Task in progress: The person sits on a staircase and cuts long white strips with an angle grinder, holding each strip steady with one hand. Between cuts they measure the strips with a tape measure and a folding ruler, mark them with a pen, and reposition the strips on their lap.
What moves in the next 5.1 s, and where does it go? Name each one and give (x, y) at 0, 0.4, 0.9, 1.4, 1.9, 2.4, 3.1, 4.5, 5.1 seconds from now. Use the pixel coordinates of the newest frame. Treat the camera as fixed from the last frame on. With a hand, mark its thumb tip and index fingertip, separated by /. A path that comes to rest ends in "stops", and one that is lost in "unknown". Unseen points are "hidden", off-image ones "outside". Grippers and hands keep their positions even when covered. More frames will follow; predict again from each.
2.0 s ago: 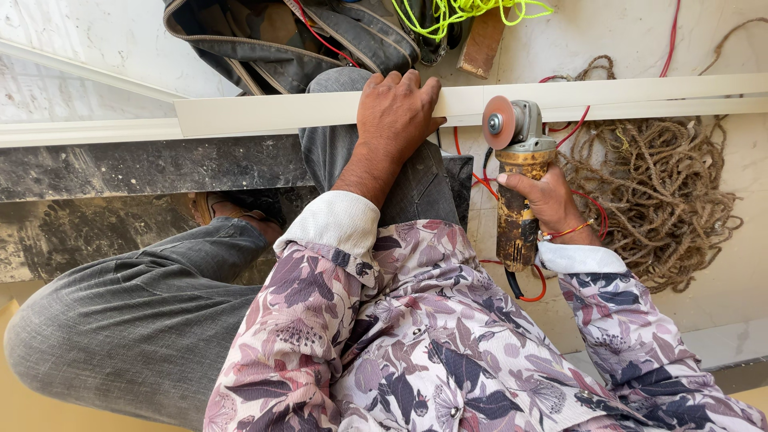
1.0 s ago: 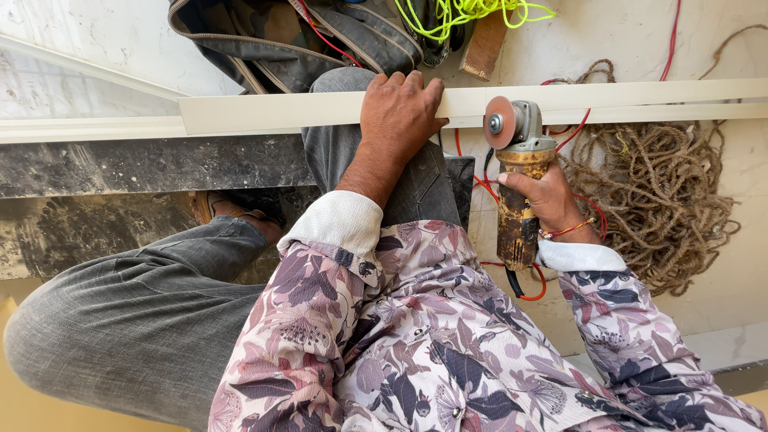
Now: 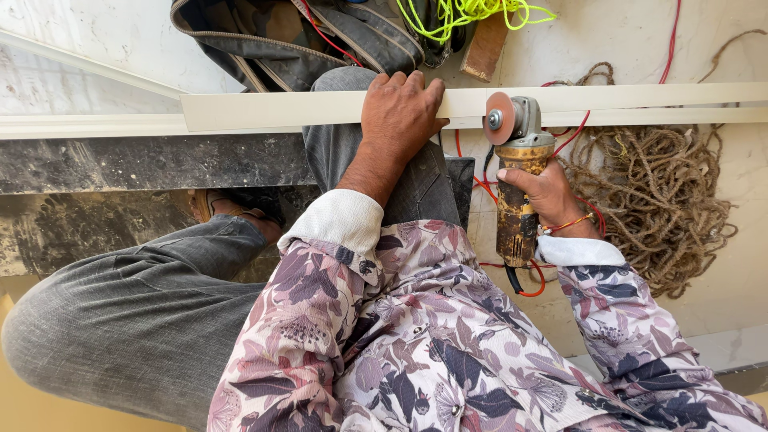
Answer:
left hand: (443, 122)/(429, 95) (445, 123)/(429, 96) (445, 123)/(428, 95) (445, 123)/(429, 97) (446, 125)/(429, 99) (446, 124)/(428, 99) (446, 121)/(429, 98) (432, 116)/(413, 91) (432, 118)/(412, 93)
right hand: (505, 174)/(504, 160) (505, 173)/(503, 161) (504, 169)/(504, 159) (504, 165)/(505, 152) (506, 161)/(508, 149) (504, 166)/(505, 153) (511, 157)/(514, 144) (500, 179)/(501, 167) (497, 177)/(497, 163)

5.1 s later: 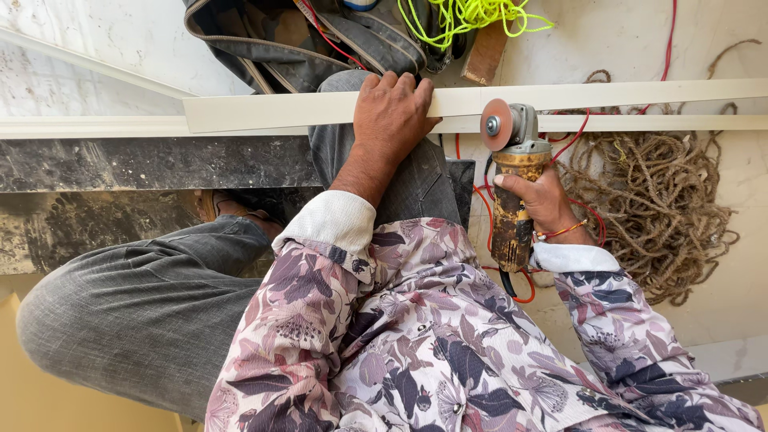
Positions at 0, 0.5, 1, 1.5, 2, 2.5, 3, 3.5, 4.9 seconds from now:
angle grinder: (515, 181) (515, 181) (515, 180) (517, 177) (516, 177) (516, 173) (515, 170) (518, 174) (519, 165)
right hand: (500, 179)/(501, 165) (500, 179)/(500, 165) (501, 177)/(501, 161) (503, 175)/(501, 164) (502, 174)/(501, 164) (502, 172)/(501, 162) (502, 169)/(502, 158) (504, 170)/(504, 160) (505, 162)/(508, 149)

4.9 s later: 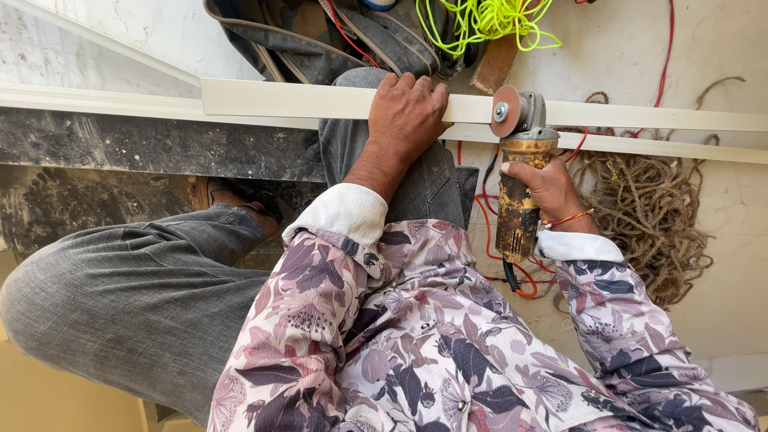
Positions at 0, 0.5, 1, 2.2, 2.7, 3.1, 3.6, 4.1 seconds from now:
angle grinder: (521, 172) (524, 171) (564, 166) (539, 113) (547, 150) (531, 208) (514, 202) (517, 183)
long white strip: (482, 109) (650, 109) stops
short white strip piece: hidden (348, 106) (383, 120) (418, 205) (389, 218) (199, 129) (129, 16) (112, 16)
left hand: (449, 121)/(433, 98) (452, 118)/(434, 99) (474, 152)/(454, 93) (478, 225)/(459, 158) (459, 259)/(453, 210) (308, 157)/(309, 106) (190, 55)/(210, 40) (166, 49)/(168, 20)
right hand: (508, 168)/(510, 155) (511, 168)/(511, 161) (575, 155)/(554, 143) (573, 122)/(512, 105) (524, 157)/(534, 144) (515, 193)/(524, 192) (487, 181)/(514, 186) (476, 171)/(491, 153)

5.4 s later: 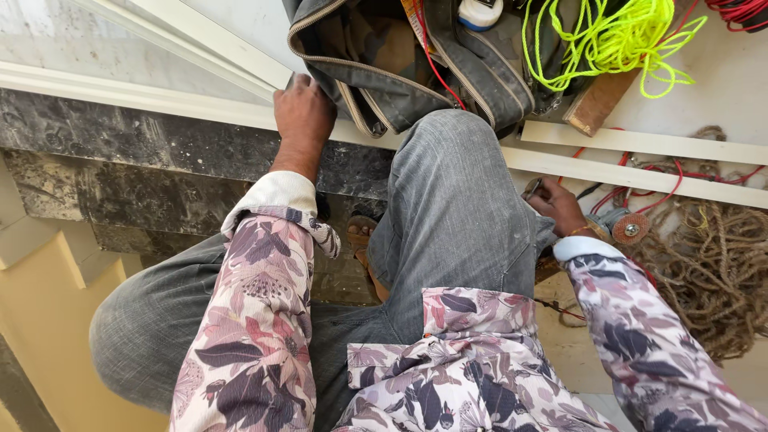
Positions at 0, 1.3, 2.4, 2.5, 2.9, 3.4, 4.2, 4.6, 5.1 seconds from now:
long white strip: (648, 143) (713, 215) (512, 227) (512, 227) (512, 227) (499, 201) (631, 276) (650, 282) (563, 275)
metal try square: hidden (323, 197) (391, 53) (396, 43) (405, 37) stops
white and blue tape measure: (480, 12) (480, 12) (480, 12) (480, 12) outside outside (471, 157) (474, 174) (503, 183)
black and silver pen: hidden hidden (521, 8) outside outside outside (505, 179) (502, 179) (545, 178)
left hand: (323, 97)/(323, 80) (302, 284)/(280, 246) (353, 121)/(352, 99) (359, 81)/(373, 60) (355, 78)/(354, 98) (360, 185)/(343, 160) (380, 204)/(369, 165) (435, 212)/(450, 172) (361, 188)/(362, 165)
right hand: (514, 184)/(516, 175) (545, 226)/(565, 186) (473, 24)/outside (477, 0)/outside (436, 3)/outside (451, 3)/outside (467, 177)/(466, 151) (472, 187)/(461, 151) (487, 187)/(480, 174)

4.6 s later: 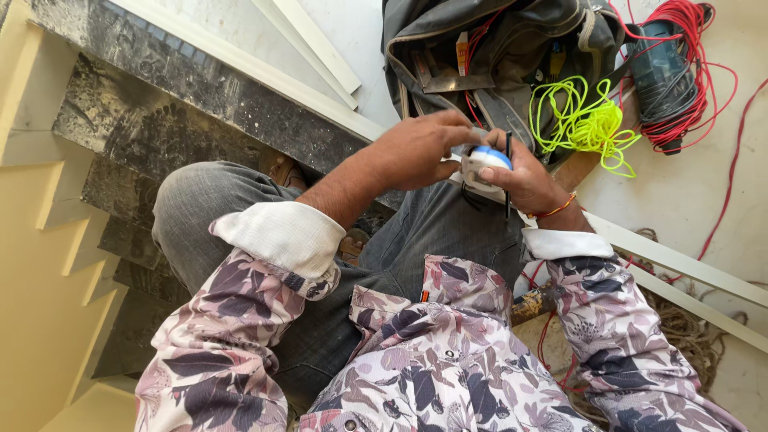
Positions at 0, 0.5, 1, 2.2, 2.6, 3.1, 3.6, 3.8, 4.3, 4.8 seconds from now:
long white strip: (612, 234) (553, 218) (577, 226) (561, 224) (359, 204) (376, 204) (363, 200) (359, 200) (353, 199) (348, 201)
white and blue tape measure: (486, 172) (504, 186) (567, 213) (578, 226) (556, 255) (558, 247) (561, 231) (561, 233) (556, 220) (512, 190)
black and silver pen: (508, 174) (537, 184) (569, 178) (578, 194) (555, 235) (562, 232) (562, 223) (565, 223) (599, 200) (470, 185)
left hand: (462, 172)/(481, 141) (411, 143)/(417, 125) (384, 146)/(387, 131) (452, 171)/(439, 181) (95, 139)/(126, 104) (117, 174)/(123, 118) (302, 227)/(325, 171) (485, 271)/(498, 218) (495, 257)/(510, 213) (493, 267)/(501, 248)
right hand: (487, 171)/(480, 152) (495, 181)/(487, 179) (547, 200)/(546, 201) (549, 213)/(553, 212) (533, 245)/(540, 236) (538, 246)/(550, 223) (539, 233)/(547, 220) (539, 235)/(547, 220) (568, 189)/(566, 193) (452, 186)/(447, 181)

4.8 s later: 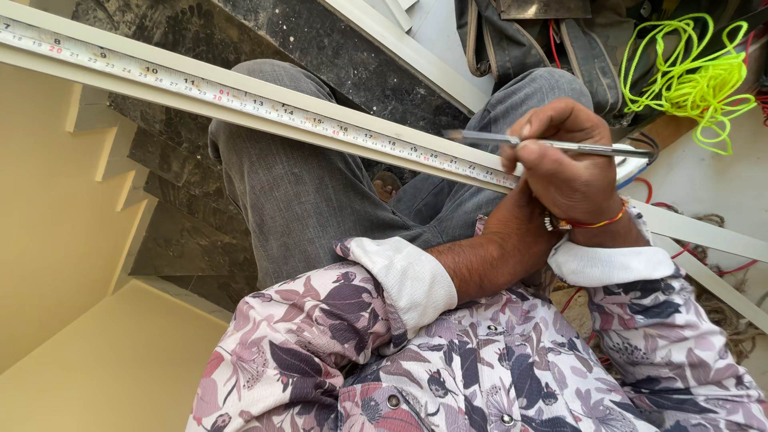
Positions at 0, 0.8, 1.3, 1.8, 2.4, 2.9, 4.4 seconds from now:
long white strip: (390, 144) (390, 147) (390, 148) (391, 149) (415, 152) (417, 153) (516, 166)
white and blue tape measure: (626, 166) (626, 166) (626, 166) (626, 166) (618, 171) (608, 160) (659, 39)
black and silver pen: (552, 145) (550, 159) (546, 162) (546, 160) (667, 188) (633, 187) outside
left hand: (543, 238)/(556, 218) (540, 252)/(547, 228) (539, 259)/(548, 230) (541, 256)/(547, 227) (553, 239)/(580, 186) (531, 147)/(527, 148) (434, 166)/(441, 119)
right hand: (530, 144)/(522, 136) (465, 156)/(465, 146) (460, 158)/(463, 147) (461, 154)/(463, 143) (605, 185)/(605, 145) (581, 176)/(596, 146) outside

